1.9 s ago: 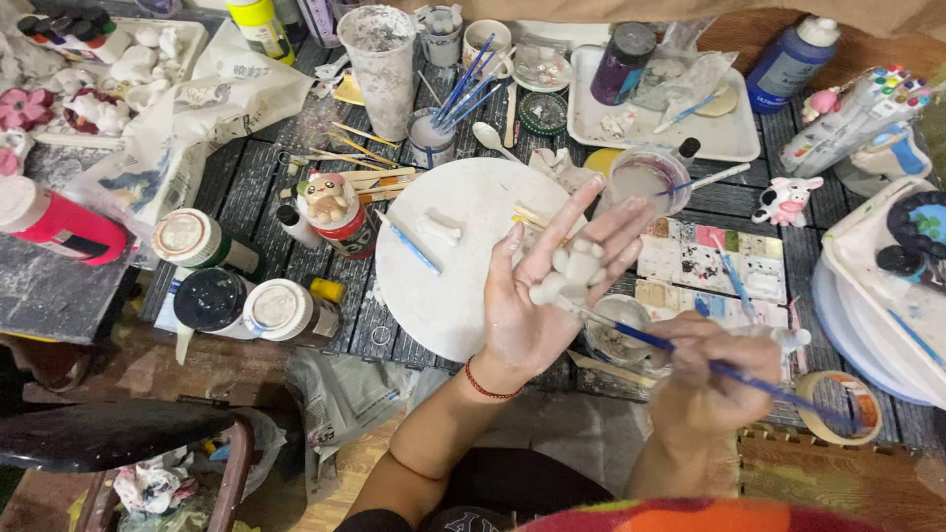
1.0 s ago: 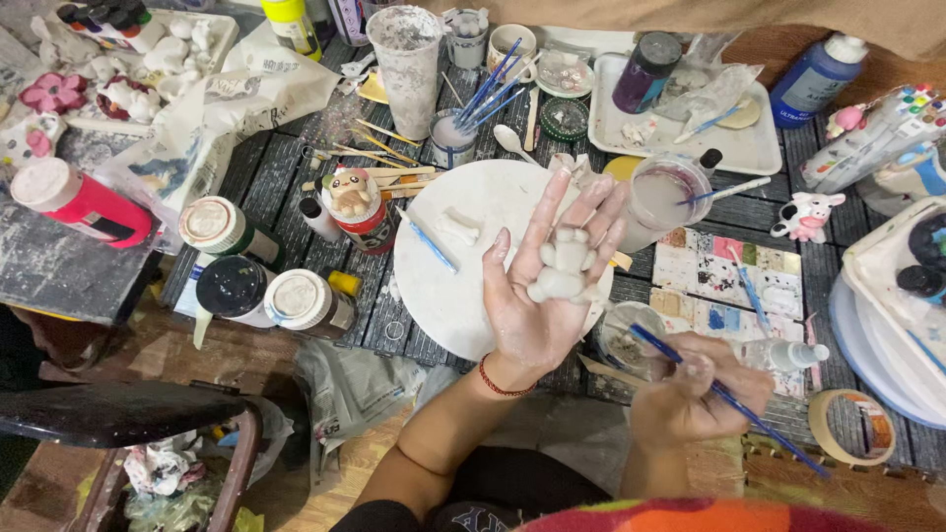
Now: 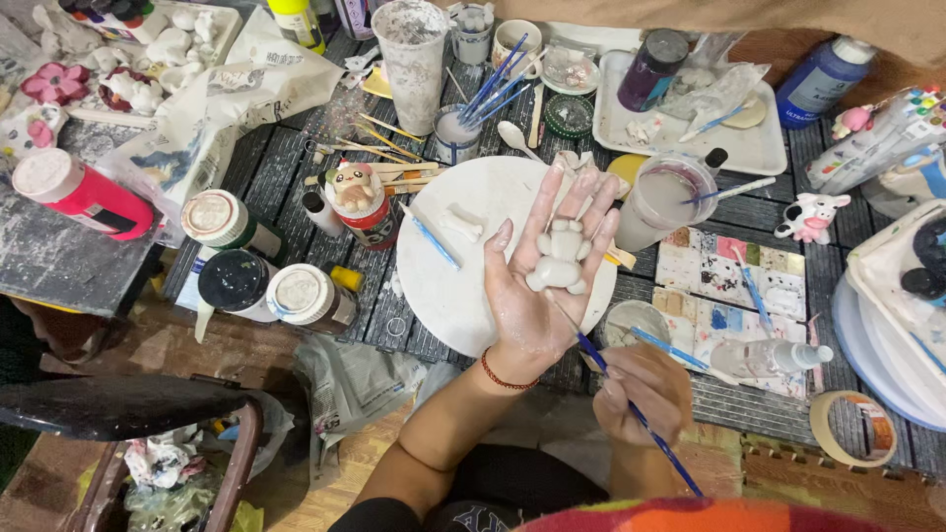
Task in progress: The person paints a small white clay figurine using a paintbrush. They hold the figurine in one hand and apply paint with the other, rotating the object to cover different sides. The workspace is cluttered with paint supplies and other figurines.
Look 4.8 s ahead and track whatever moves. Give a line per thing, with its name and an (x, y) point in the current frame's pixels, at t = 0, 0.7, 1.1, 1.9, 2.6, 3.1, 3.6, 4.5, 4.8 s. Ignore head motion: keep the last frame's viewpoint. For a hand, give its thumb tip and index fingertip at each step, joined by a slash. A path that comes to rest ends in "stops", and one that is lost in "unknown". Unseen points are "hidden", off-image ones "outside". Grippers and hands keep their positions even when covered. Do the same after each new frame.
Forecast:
small white clay figurine: (560, 257) (562, 257) (568, 263) (571, 274) (590, 281) (597, 284) stops
long dark blue paintbrush: (627, 398) (659, 381) (670, 376) (723, 372) (709, 391) (702, 397) (673, 410) (747, 417) (751, 391)
left hand: (505, 217)/(562, 161) (503, 225)/(563, 168) (503, 241)/(571, 181) (505, 255)/(573, 206) (528, 239)/(613, 190) (526, 245)/(626, 188) (557, 264)/(623, 199) (579, 265)/(631, 198) (593, 272)/(630, 194)
right hand: (611, 380)/(626, 367) (637, 364)/(621, 351) (654, 358)/(629, 347) (709, 359)/(704, 351) (701, 387)/(697, 361) (687, 390)/(681, 370) (663, 407)/(655, 387) (728, 409)/(743, 381) (724, 367)/(730, 353)

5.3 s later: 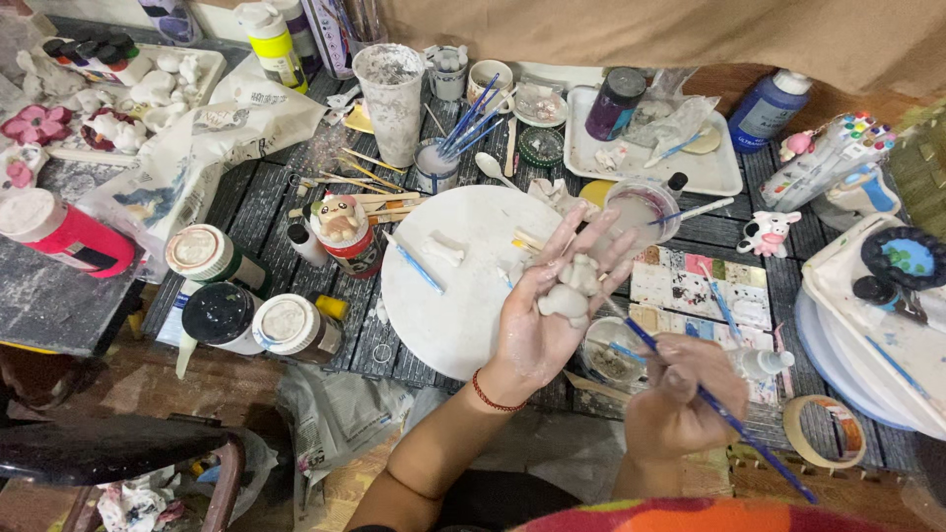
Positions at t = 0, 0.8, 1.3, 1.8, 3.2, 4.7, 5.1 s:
long dark blue paintbrush: (707, 398) (748, 224) (765, 266) (744, 283) (747, 278) (592, 202) (619, 227)
left hand: (558, 264)/(584, 198) (571, 273)/(600, 202) (571, 276)/(598, 202) (572, 274)/(604, 203) (557, 269)/(602, 200) (516, 242)/(584, 219) (511, 244)/(575, 209)
right hand: (682, 374)/(678, 358) (719, 218)/(698, 236) (709, 250)/(702, 254) (709, 279)/(696, 280) (704, 276)/(694, 280) (548, 222)/(597, 227) (569, 246)/(595, 245)

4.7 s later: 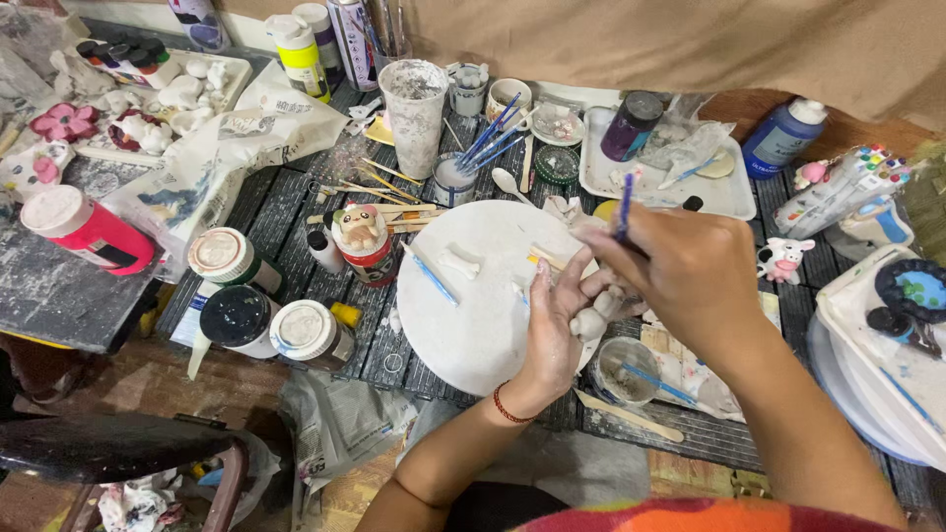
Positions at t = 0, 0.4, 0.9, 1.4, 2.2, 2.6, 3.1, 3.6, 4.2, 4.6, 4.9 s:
small white clay figurine: (596, 313) (593, 311) (590, 310) (585, 309) (599, 319) (607, 323) (614, 323) (609, 325) (597, 324) (592, 318) (589, 315)
long dark blue paintbrush: (624, 225) (648, 250) (649, 249) (598, 255) (771, 284) (768, 357) (751, 421) (735, 405) (673, 412) stops
left hand: (541, 260)/(608, 242) (538, 262)/(600, 231) (536, 267)/(595, 233) (538, 255)/(595, 233) (581, 293)/(633, 226) (598, 312)/(642, 222) (608, 321)/(646, 222) (603, 311)/(635, 221) (588, 307)/(627, 224) (572, 299)/(623, 225) (566, 294)/(615, 224)
right hand: (580, 242)/(628, 249) (599, 266)/(623, 267) (596, 255)/(622, 267) (568, 269)/(597, 261) (747, 276)/(728, 286) (744, 341)/(739, 331) (699, 375)/(709, 365) (695, 363)/(701, 362) (665, 412)/(669, 394) (681, 425)/(686, 402) (679, 418)/(668, 400)

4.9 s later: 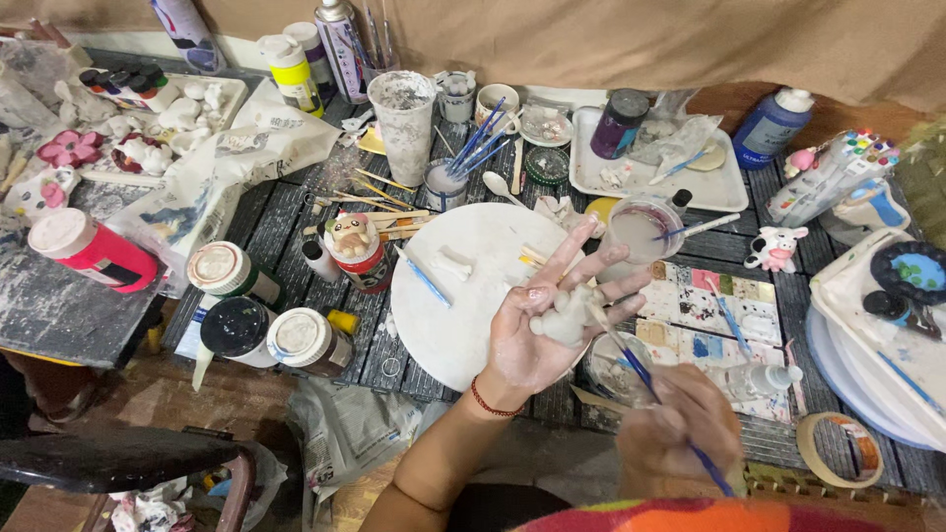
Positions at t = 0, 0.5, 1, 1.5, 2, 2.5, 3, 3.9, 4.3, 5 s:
long dark blue paintbrush: (662, 402) (714, 373) (718, 392) (662, 419) (770, 321) (711, 292) (675, 335) (708, 315) (711, 381) (702, 405)
left hand: (544, 292)/(592, 220) (545, 289)/(589, 217) (544, 298)/(585, 216) (549, 288)/(581, 209) (563, 286)/(631, 244) (564, 274)/(633, 249) (561, 291)/(622, 253) (566, 282)/(638, 255) (539, 270)/(622, 237) (575, 298)/(626, 237)
right hand: (663, 409)/(654, 393) (711, 359)/(696, 360) (720, 383)/(704, 377) (658, 422)/(661, 384) (725, 304)/(708, 300) (672, 294)/(663, 305) (618, 330)/(627, 320) (655, 297)/(653, 296) (666, 364)/(665, 354) (648, 378)/(648, 353)

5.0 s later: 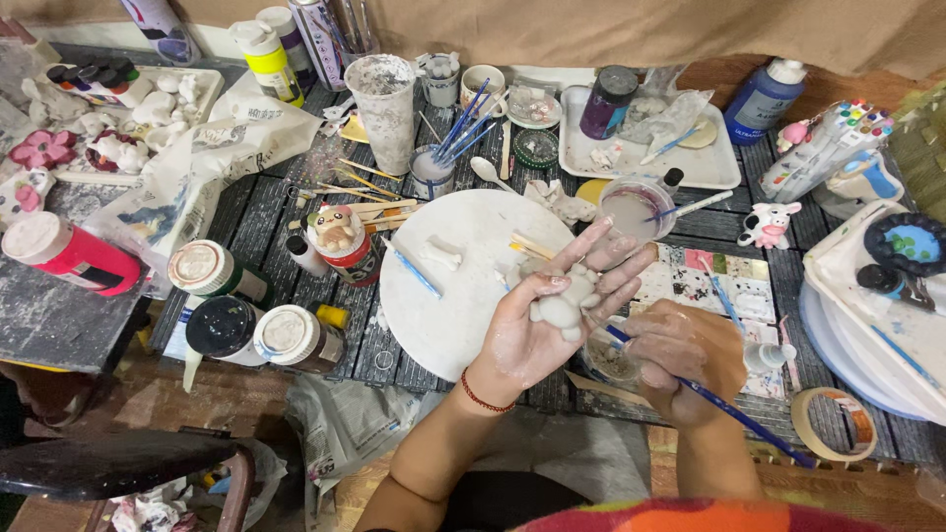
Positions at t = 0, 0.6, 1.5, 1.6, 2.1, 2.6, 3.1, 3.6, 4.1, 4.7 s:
long dark blue paintbrush: (695, 389) (745, 384) (698, 409) (696, 409) (703, 404) (718, 384) (752, 352) (764, 326) (758, 337) (767, 320)
left hand: (562, 283)/(615, 218) (549, 278)/(615, 222) (561, 299)/(589, 212) (567, 297)/(589, 211) (573, 300)/(590, 210) (578, 303)/(597, 214) (578, 303)/(612, 218) (563, 278)/(616, 222) (562, 278)/(614, 217) (567, 277)/(621, 222)
right hand: (638, 363)/(639, 337) (698, 361)/(686, 330) (652, 384)/(658, 357) (654, 383)/(660, 359) (659, 385)/(672, 355) (664, 368)/(686, 344) (695, 341)/(712, 323) (743, 315)/(744, 308) (699, 327)/(699, 314) (716, 295)/(720, 293)

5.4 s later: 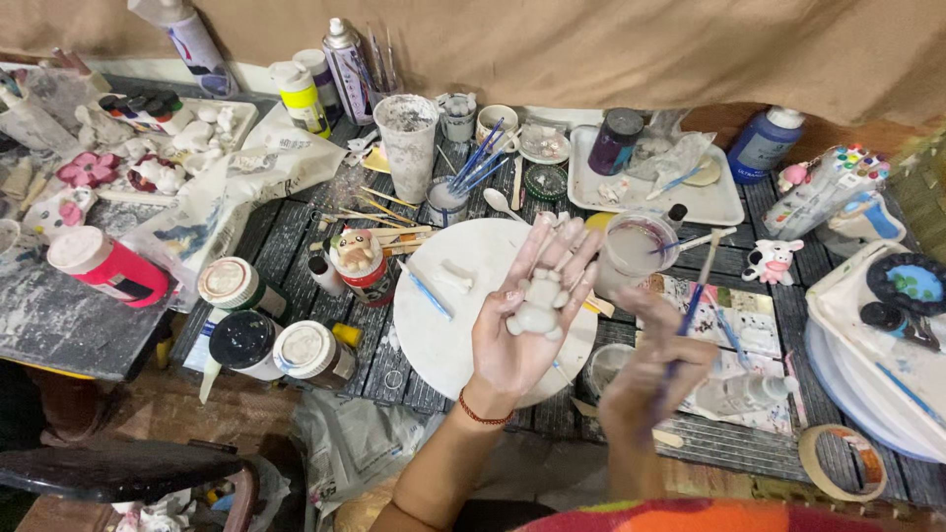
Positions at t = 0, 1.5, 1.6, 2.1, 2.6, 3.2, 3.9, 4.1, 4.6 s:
small white clay figurine: (540, 303) (583, 324) (595, 323) (621, 334) (632, 338) (634, 333) (584, 276) stops
long dark blue paintbrush: (686, 322) (654, 312) (668, 321) (689, 327) (698, 333) (698, 330) (750, 286) (710, 260) (730, 267)
left hand: (517, 289)/(551, 213) (537, 301)/(592, 248) (556, 303)/(608, 262) (613, 351)/(625, 304) (624, 358)/(633, 310) (631, 348)/(641, 309) (597, 303)/(590, 248) (604, 318)/(597, 248) (610, 310)/(586, 233)
right hand: (649, 340)/(663, 345) (572, 352)/(634, 332) (582, 350)/(645, 330) (613, 361)/(675, 350) (619, 380)/(684, 356) (615, 381)/(680, 353) (732, 262)/(706, 263) (687, 245)/(700, 251) (710, 248)/(717, 264)

